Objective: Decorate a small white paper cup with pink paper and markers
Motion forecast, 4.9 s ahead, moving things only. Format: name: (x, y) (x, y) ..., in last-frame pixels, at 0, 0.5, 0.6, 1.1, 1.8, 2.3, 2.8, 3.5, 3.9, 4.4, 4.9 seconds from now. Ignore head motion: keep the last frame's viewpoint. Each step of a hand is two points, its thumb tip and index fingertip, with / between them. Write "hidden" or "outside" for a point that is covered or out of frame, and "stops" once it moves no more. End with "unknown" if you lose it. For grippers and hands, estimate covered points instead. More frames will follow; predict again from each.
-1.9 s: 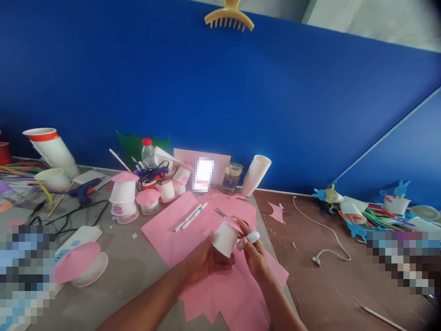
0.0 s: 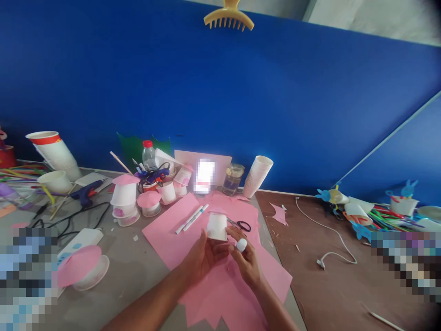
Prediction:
small white paper cup with pink paper top: (217, 226) (217, 228) (217, 228) (217, 231) (216, 234) (213, 228) (209, 220) (214, 225) (210, 221) (212, 224) (212, 225)
white and blue glue stick: (240, 245) (240, 244) (243, 243) (249, 240) (247, 242) (242, 246) (241, 243) (247, 238) (256, 232) (251, 232) (240, 240)
left hand: (204, 225)/(225, 231) (210, 227)/(228, 239) (209, 227)/(228, 241) (208, 225)/(228, 245) (218, 238)/(218, 232) (216, 237)/(210, 231) (206, 225)/(211, 225) (210, 230)/(215, 223) (206, 227)/(209, 217) (214, 234)/(209, 220) (209, 237)/(206, 220)
right hand: (230, 244)/(226, 230) (231, 242)/(226, 230) (233, 240)/(228, 232) (240, 234)/(234, 233) (238, 236)/(232, 235) (232, 242)/(226, 241) (229, 243)/(225, 240) (236, 242)/(237, 229) (246, 231)/(247, 226) (246, 234)/(244, 227) (237, 241)/(237, 232)

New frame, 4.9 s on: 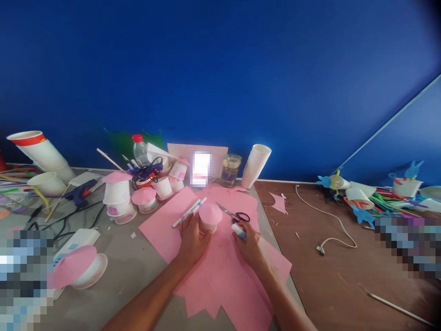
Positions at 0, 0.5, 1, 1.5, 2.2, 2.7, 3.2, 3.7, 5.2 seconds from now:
white and blue glue stick: (239, 232) (250, 225) (248, 228) (237, 236) (231, 239) (232, 228) (221, 240) (219, 238) (220, 242)
clear glue stick cap: (237, 232) (238, 227) (235, 231) (226, 236) (213, 244) hidden hidden hidden hidden
left hand: (208, 230)/(204, 214) (200, 230)/(198, 211) (211, 244)/(214, 236) (226, 258)/(229, 243) (207, 234)/(213, 255) (220, 242)/(222, 240) (225, 241)/(227, 245) (221, 239)/(221, 242) (223, 245)/(219, 248)
right hand: (236, 232)/(236, 224) (239, 223)/(240, 222) (236, 228)/(236, 222) (228, 242)/(223, 233) (231, 245)/(225, 232) (234, 232)/(226, 229) (231, 242)/(219, 227) (229, 248)/(220, 235) (226, 257)/(224, 255)

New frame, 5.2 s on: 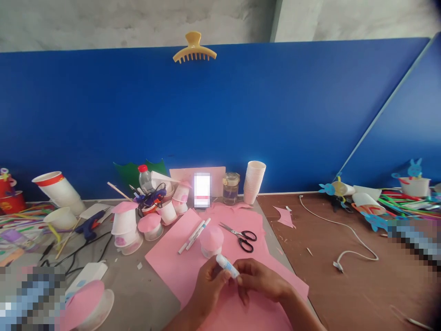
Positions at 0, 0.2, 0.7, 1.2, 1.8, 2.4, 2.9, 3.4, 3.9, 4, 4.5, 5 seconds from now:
white and blue glue stick: (227, 267) (230, 271) (230, 269) (230, 269) (243, 263) (240, 263) (240, 263) (237, 271) (236, 273) (236, 273) (249, 247) (260, 234)
clear glue stick cap: hidden hidden hidden hidden hidden (221, 266) (222, 267) (224, 275) (223, 278) (224, 277) (237, 245) (253, 226)
left hand: (231, 270)/(228, 274) (232, 272)/(229, 275) (231, 271)/(229, 274) (232, 273)/(230, 275) (229, 272)/(228, 263) (224, 268)/(226, 252) (226, 265)/(222, 266) (233, 282)/(230, 263) (233, 281)/(226, 260) (233, 282)/(226, 260) (222, 277)/(217, 254) unknown
right hand: (235, 284)/(234, 281) (234, 295)/(233, 278) (234, 294)/(232, 280) (235, 291)/(230, 276) (248, 273)/(242, 273) (246, 263)/(239, 260) (241, 264)/(237, 261) (235, 274)/(228, 273) (234, 277)/(230, 279) (234, 276)/(231, 278) (249, 249)/(244, 250) (260, 238)/(257, 224)

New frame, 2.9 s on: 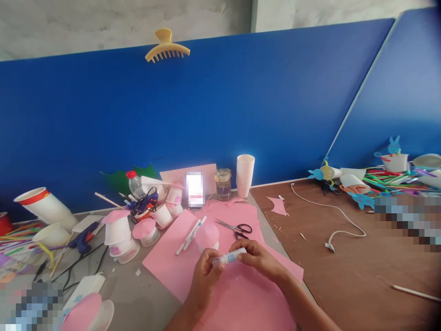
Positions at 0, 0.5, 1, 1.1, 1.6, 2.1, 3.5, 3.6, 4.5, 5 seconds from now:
small white paper cup with pink paper top: (207, 238) (207, 238) (207, 238) (207, 238) (207, 238) hidden (214, 249) (213, 250) (227, 260) (220, 250)
white and blue glue stick: (232, 257) (231, 265) (231, 267) (231, 267) (241, 240) (253, 226) (247, 227) stops
clear glue stick cap: (218, 262) (220, 270) (220, 273) (221, 272) (231, 239) (247, 218) (245, 222) stops
left hand: (222, 260)/(219, 261) (231, 275)/(227, 257) (231, 274)/(223, 255) (231, 275)/(223, 255) (219, 272)/(212, 251) unknown
right hand: (236, 257)/(233, 255) (232, 268)/(225, 267) (230, 270)/(227, 273) (231, 270)/(228, 272) (243, 242)/(239, 243) (254, 229)/(251, 216) (238, 249)/(230, 241) (237, 254)/(228, 244) (234, 255)/(228, 242) (234, 260)/(226, 242)

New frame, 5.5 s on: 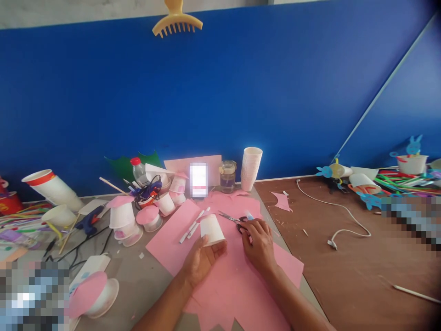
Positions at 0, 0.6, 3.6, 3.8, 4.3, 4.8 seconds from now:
small white paper cup with pink paper top: (212, 229) (226, 244) (204, 229) (206, 231) (198, 224) (201, 223)
white marker with teal band: (197, 225) (197, 225) hidden hidden (198, 240) (200, 238)
left hand: (208, 233)/(217, 234) (225, 255)/(229, 231) (202, 235)/(204, 221) (203, 237)/(203, 220) (197, 232)/(198, 226) (196, 230)/(210, 225)
right hand: (246, 230)/(239, 225) (243, 234)/(237, 231) (214, 230)/(212, 232) (214, 228)/(213, 233) (214, 229)/(216, 236) unknown

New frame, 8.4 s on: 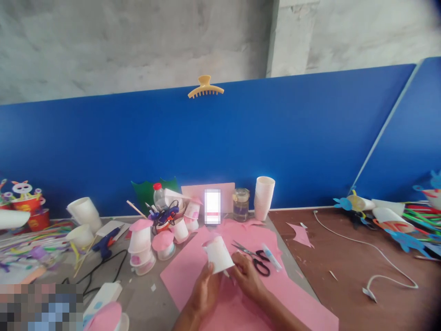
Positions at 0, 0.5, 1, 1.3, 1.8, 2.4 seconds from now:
small white paper cup with pink paper top: (218, 254) (224, 264) (226, 265) (225, 263) (221, 256) (221, 259)
white marker with teal band: (228, 272) (225, 285) (228, 288) (232, 286) (248, 247) (247, 247)
left hand: (213, 261)/(223, 250) (217, 269)/(227, 259) (219, 272)/(231, 256) (218, 270)/(229, 251) (219, 262)/(224, 258) (218, 259)/(226, 255)
right hand: (227, 261)/(232, 277) (222, 273)/(218, 262) (226, 268)/(220, 262) (225, 272)/(220, 261) (249, 243)/(245, 243) (246, 249)/(241, 248)

